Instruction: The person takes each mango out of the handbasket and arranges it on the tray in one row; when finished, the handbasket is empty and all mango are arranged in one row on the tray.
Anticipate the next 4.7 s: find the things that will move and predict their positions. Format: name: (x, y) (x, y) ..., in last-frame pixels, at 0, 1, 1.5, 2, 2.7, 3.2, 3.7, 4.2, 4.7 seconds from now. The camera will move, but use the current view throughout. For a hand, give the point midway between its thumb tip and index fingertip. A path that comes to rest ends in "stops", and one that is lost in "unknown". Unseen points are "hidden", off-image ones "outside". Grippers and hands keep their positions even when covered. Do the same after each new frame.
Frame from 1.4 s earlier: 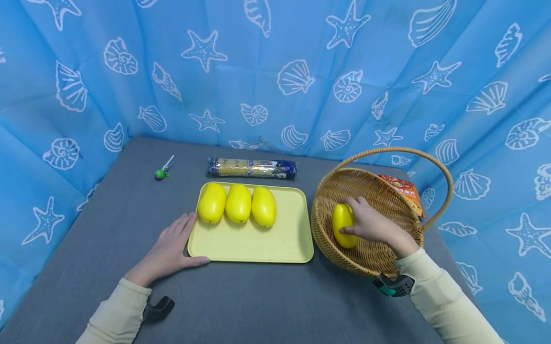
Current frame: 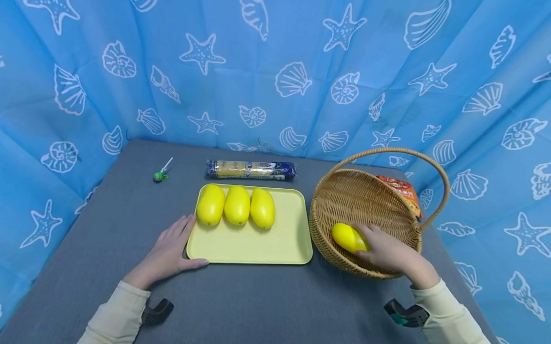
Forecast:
yellow mango: (350, 238) (350, 242) (350, 242) (352, 240) (353, 227) (346, 216) (320, 206) (293, 199) (284, 200)
right hand: (357, 239) (354, 238) (353, 240) (354, 238) (356, 227) (352, 218) (327, 210) (300, 201) (290, 202)

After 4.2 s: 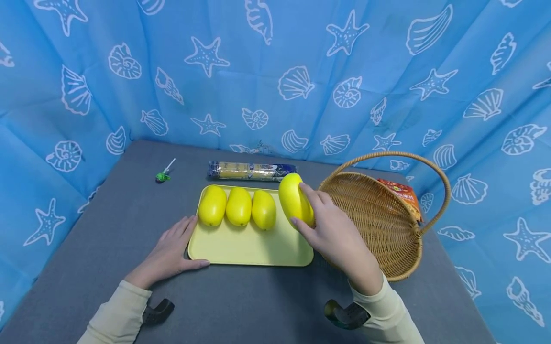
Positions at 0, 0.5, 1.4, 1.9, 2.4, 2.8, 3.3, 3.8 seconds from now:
yellow mango: (295, 201) (287, 202) (289, 210) stops
right hand: (302, 202) (292, 204) (292, 211) stops

